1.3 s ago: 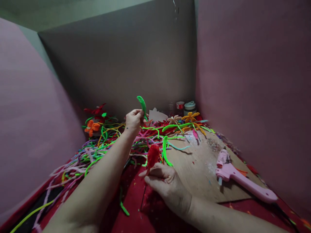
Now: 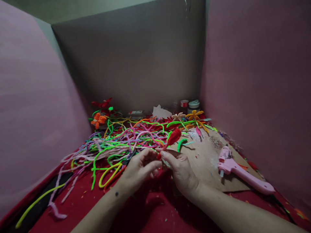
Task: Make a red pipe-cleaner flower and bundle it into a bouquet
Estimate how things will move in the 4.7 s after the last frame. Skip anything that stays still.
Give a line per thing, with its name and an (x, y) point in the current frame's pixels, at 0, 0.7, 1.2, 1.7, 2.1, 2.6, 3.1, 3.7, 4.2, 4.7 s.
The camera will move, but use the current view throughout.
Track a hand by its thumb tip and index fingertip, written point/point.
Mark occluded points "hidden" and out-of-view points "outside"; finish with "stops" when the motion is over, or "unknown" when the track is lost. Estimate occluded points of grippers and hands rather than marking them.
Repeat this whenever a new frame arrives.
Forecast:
red pipe-cleaner flower: (173, 138) (168, 139) (167, 139) (167, 141) (167, 141) (169, 140) (165, 138) (167, 139) (167, 140) (165, 138)
left hand: (160, 159)/(160, 159) (157, 159)/(160, 161) (155, 158)/(153, 164) (155, 160)/(158, 165) (157, 163)/(161, 164) (157, 160)/(161, 163) (155, 160)/(157, 165) (159, 163)/(159, 168) (155, 162)/(159, 167) (156, 158)/(157, 170)
right hand: (161, 153)/(155, 152) (156, 156)/(149, 154) (156, 157)/(150, 159) (155, 162)/(156, 159) (157, 158)/(155, 157) (157, 160)/(154, 161) (157, 160)/(153, 154) (157, 159)/(157, 156) (157, 161)/(156, 161) (157, 160)/(157, 160)

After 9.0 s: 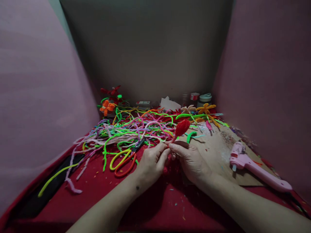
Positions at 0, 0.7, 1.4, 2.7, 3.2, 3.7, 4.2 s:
left hand: (170, 150)/(171, 156) (168, 148)/(167, 155) (169, 148)/(168, 157) (167, 147)/(166, 151) (171, 152)/(171, 158) (168, 146)/(168, 153) (169, 147)/(168, 155)

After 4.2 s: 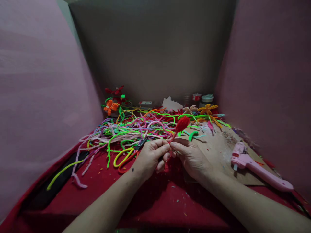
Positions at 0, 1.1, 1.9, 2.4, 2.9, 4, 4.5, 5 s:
left hand: (171, 145)/(171, 152) (169, 145)/(170, 151) (171, 145)/(171, 153) (167, 148)/(169, 146) (166, 147)/(170, 148) (171, 150)/(172, 153) (169, 147)/(170, 153) (171, 145)/(170, 150)

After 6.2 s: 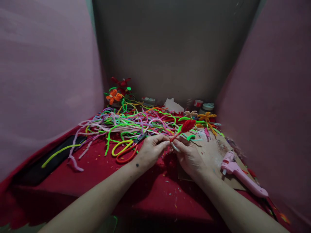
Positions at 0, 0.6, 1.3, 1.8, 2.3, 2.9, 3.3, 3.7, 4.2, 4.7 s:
red pipe-cleaner flower: (187, 126) (188, 127) (187, 131) (187, 127) (187, 127) (219, 113) (206, 116) (190, 122) (191, 120) (196, 121)
neon green pipe-cleaner leaf: (180, 129) (180, 129) (180, 129) (180, 129) (180, 129) (181, 135) (172, 117) (180, 121) (181, 119) (173, 121)
left hand: (171, 143)/(171, 147) (173, 144)/(169, 149) (169, 148)/(173, 147) (171, 143)/(170, 147) (173, 141)/(171, 147) (181, 136)/(181, 137) (174, 120)/(169, 125) (180, 129)/(176, 131) (183, 133)/(177, 131) (181, 133)/(180, 136)
right hand: (174, 142)/(174, 139) (174, 145)/(175, 139) (172, 143)/(172, 142) (173, 144)/(171, 138) (176, 143)/(175, 139) (206, 125)/(200, 123) (195, 129)/(192, 127) (179, 139)/(179, 137) (181, 136)/(180, 134) (184, 133)/(184, 133)

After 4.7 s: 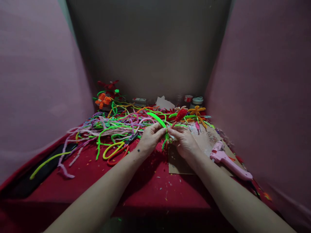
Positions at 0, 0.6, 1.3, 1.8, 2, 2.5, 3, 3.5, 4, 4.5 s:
neon green pipe-cleaner leaf: (158, 119) (167, 112) (168, 112) (171, 112) (171, 112) (173, 116) (175, 122) (182, 122) (186, 119) (183, 123)
right hand: (169, 129)/(170, 130) (168, 131)/(170, 130) (169, 131)/(167, 130) (168, 129)/(164, 128) (168, 130)/(163, 128) (168, 133)/(167, 128) (167, 130)/(165, 129) (167, 129)/(164, 127) (169, 130)/(169, 126) (168, 131)/(166, 132)

